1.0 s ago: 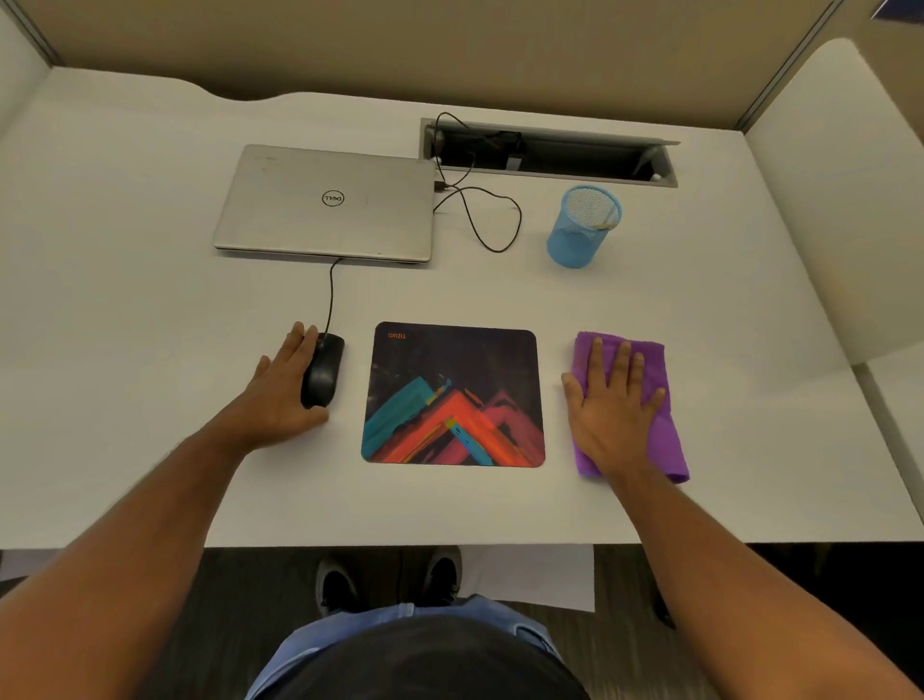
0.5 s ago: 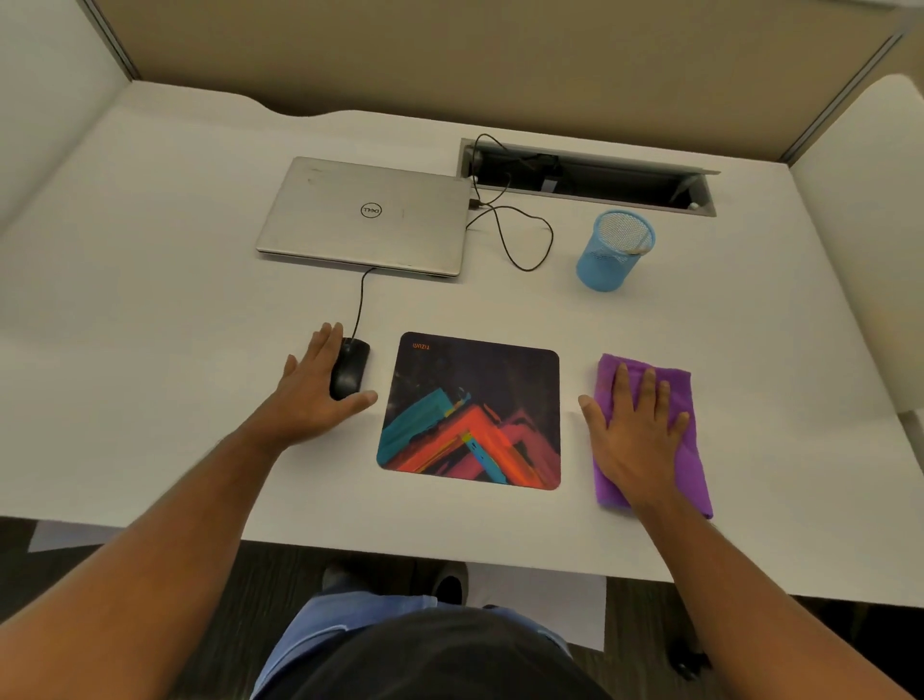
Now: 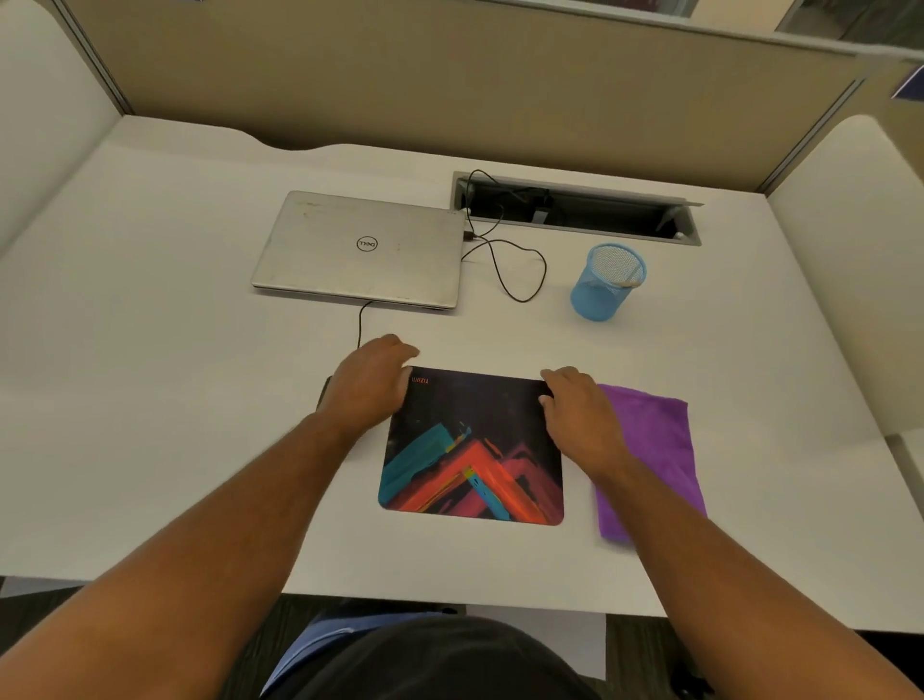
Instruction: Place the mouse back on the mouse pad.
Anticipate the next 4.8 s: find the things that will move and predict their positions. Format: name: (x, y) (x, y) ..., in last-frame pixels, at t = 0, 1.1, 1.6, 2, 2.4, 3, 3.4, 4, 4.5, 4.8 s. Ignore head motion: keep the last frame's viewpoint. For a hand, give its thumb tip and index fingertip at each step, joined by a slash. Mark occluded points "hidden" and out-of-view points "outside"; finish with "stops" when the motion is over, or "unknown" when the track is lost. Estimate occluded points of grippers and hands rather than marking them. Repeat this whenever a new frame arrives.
black wired mouse: (345, 411) (345, 411) (345, 411) (345, 411) (345, 411) (334, 409) (343, 408) (479, 372) (488, 385) (486, 387)
colorful patterned mouse pad: (474, 442) (489, 400) stops
left hand: (411, 368)/(414, 348) (420, 334)/(421, 333) (419, 329)/(423, 331) (399, 322)/(405, 312) (323, 344)/(334, 330) (313, 381)/(317, 352) (318, 379)/(318, 347) (322, 378)/(320, 349) stops
right hand: (545, 391)/(548, 373) (561, 345)/(559, 341) (556, 351)/(556, 342) (519, 342)/(535, 337) (398, 384)/(420, 375) (315, 403)/(371, 380) (325, 408)/(374, 373) (459, 371)/(511, 344) (470, 382)/(519, 358) (468, 383)/(516, 360)

